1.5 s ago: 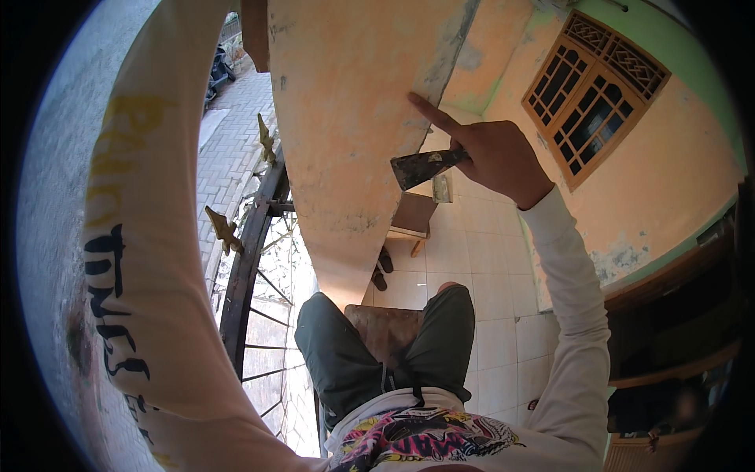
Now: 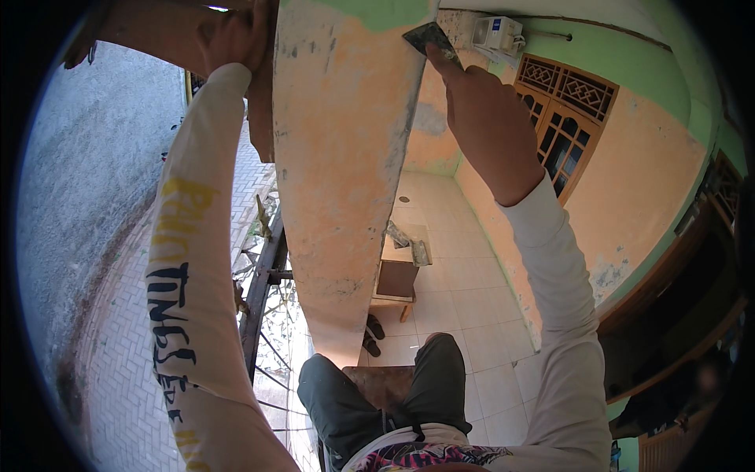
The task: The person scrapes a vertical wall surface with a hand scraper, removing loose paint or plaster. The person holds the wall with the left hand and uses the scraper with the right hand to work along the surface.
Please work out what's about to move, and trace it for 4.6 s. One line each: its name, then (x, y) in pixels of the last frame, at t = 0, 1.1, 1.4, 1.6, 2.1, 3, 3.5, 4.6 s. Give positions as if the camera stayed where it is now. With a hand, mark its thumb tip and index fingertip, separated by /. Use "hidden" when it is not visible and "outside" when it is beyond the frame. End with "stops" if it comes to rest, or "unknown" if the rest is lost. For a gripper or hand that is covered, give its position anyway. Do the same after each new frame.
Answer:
metal hand scraper: (439, 50) (433, 40) (431, 37) (429, 45) (430, 42) (440, 41) (438, 42) (450, 26)
right hand: (456, 89)/(439, 49) (450, 82)/(433, 43) (447, 74)/(432, 38) (446, 84)/(430, 47) (445, 77)/(430, 42) (453, 64)/(438, 35) (462, 80)/(443, 43) (468, 61)/(447, 29)

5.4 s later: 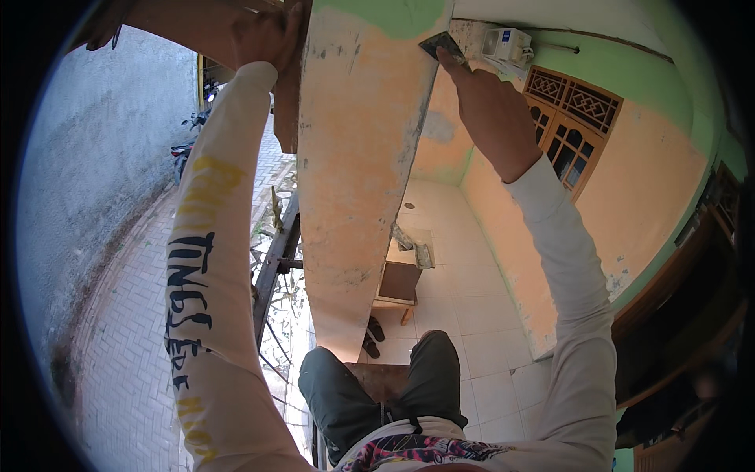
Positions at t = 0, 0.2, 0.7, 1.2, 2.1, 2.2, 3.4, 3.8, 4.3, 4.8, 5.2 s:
metal hand scraper: (449, 53) (446, 49) (445, 44) (446, 261) (386, 357) (387, 356) hidden (461, 206) (420, 65) (424, 70) (425, 63)
left hand: (295, 11)/(278, 21) (294, 11)/(277, 19) (294, 9)/(275, 21) (288, 11)/(269, 20) (274, 12)/(259, 27) (274, 13)/(258, 28) (288, 13)/(276, 20) (289, 14)/(277, 20) (286, 13)/(274, 16) (287, 9)/(277, 19) (289, 8)/(279, 20)
right hand: (466, 80)/(445, 49) (465, 81)/(447, 47) (460, 79)/(448, 48) (442, 273)/(449, 258) (383, 357)/(381, 360) (384, 356)/(381, 359) (392, 360)/(391, 363) (448, 234)/(458, 214) (423, 105)/(424, 75) (433, 106)/(430, 79) (437, 97)/(429, 74)

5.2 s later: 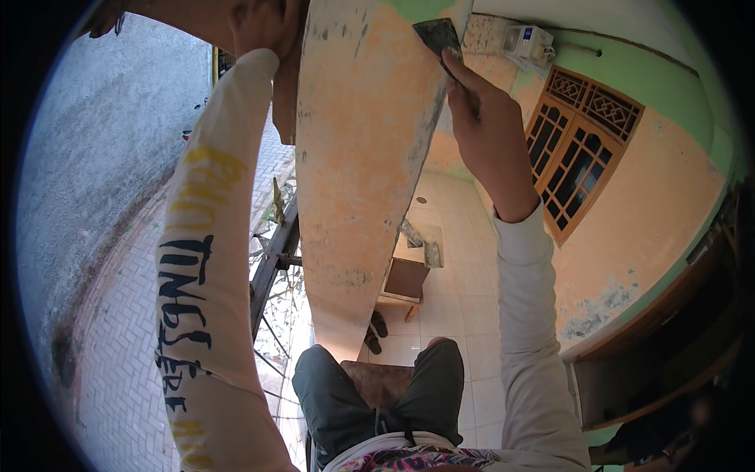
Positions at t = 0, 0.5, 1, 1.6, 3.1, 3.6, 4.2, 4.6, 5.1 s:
metal hand scraper: (445, 50) (444, 57) (442, 72) (442, 75) (405, 186) (387, 185) (387, 186) (393, 185) (424, 157)
right hand: (457, 88)/(449, 62) (456, 99)/(448, 69) (454, 117)/(447, 84) (446, 122)/(443, 86) (418, 208)/(425, 140) (412, 213)/(416, 150) (410, 216)/(417, 151) (416, 216)/(419, 149) (453, 179)/(423, 132)

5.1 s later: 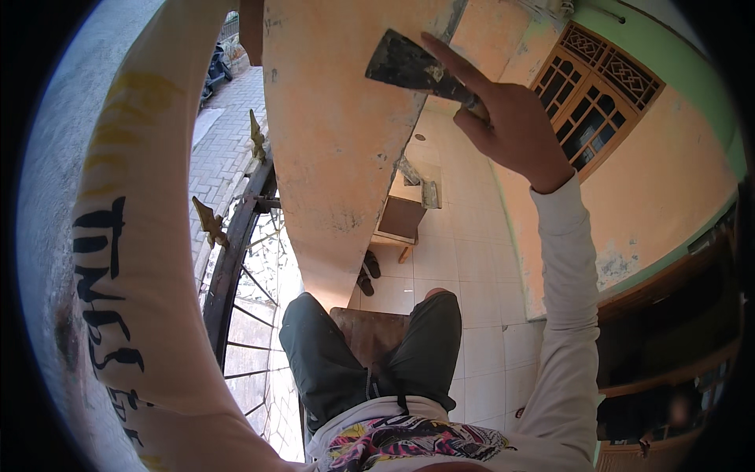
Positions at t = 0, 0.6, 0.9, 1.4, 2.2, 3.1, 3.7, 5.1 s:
metal hand scraper: (432, 76) outside outside outside outside outside outside (537, 326)
right hand: (467, 107)/(432, 43) (494, 12)/outside outside outside outside outside outside (527, 320)/(522, 331)

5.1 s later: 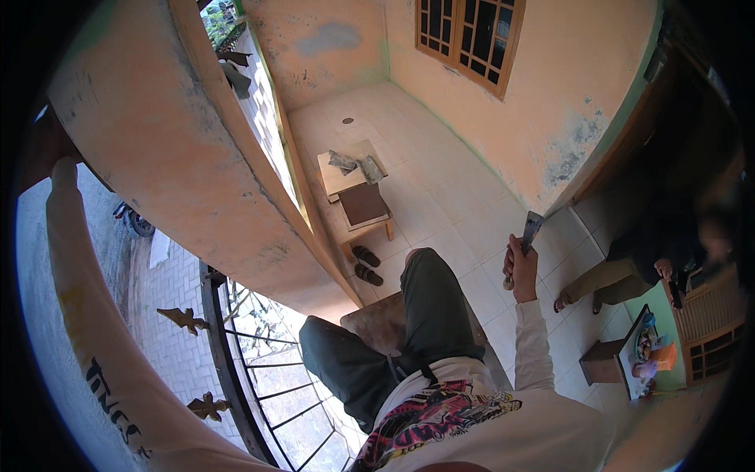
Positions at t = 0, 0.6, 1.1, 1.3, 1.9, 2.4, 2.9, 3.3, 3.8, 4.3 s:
metal hand scraper: (526, 240) (242, 28) (170, 6) (168, 10) (155, 5) (157, 11) (156, 14) (161, 8) (166, 1) outside
right hand: (513, 239)/(514, 252) (282, 67)/(254, 31) (203, 26)/(185, 7) (206, 36)/(181, 10) (180, 31)/(170, 11) (183, 34)/(172, 11) (187, 45)/(172, 14) (186, 30)/(174, 6) (194, 18)/(184, 0) (198, 8)/outside

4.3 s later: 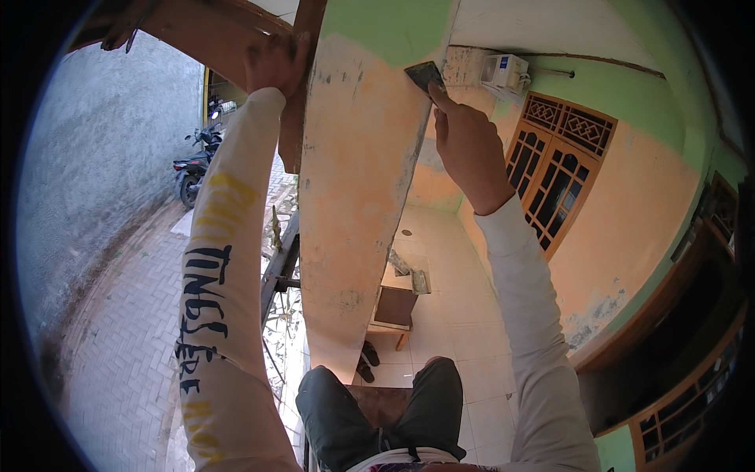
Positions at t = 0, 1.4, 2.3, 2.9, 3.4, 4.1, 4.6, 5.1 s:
metal hand scraper: (431, 83) (407, 96) (399, 89) (389, 116) (393, 111) (396, 106) (399, 104) (399, 101)
left hand: (306, 42)/(289, 41) (306, 38)/(294, 43) (305, 38)/(292, 42) (293, 43)/(281, 35) (394, 99)/(379, 115) (393, 88)/(390, 98) stops
right hand: (443, 115)/(439, 91) (403, 128)/(402, 100) (395, 118)/(393, 97) (382, 139)/(398, 108) (385, 126)/(384, 128) (397, 110)/(385, 132) stops

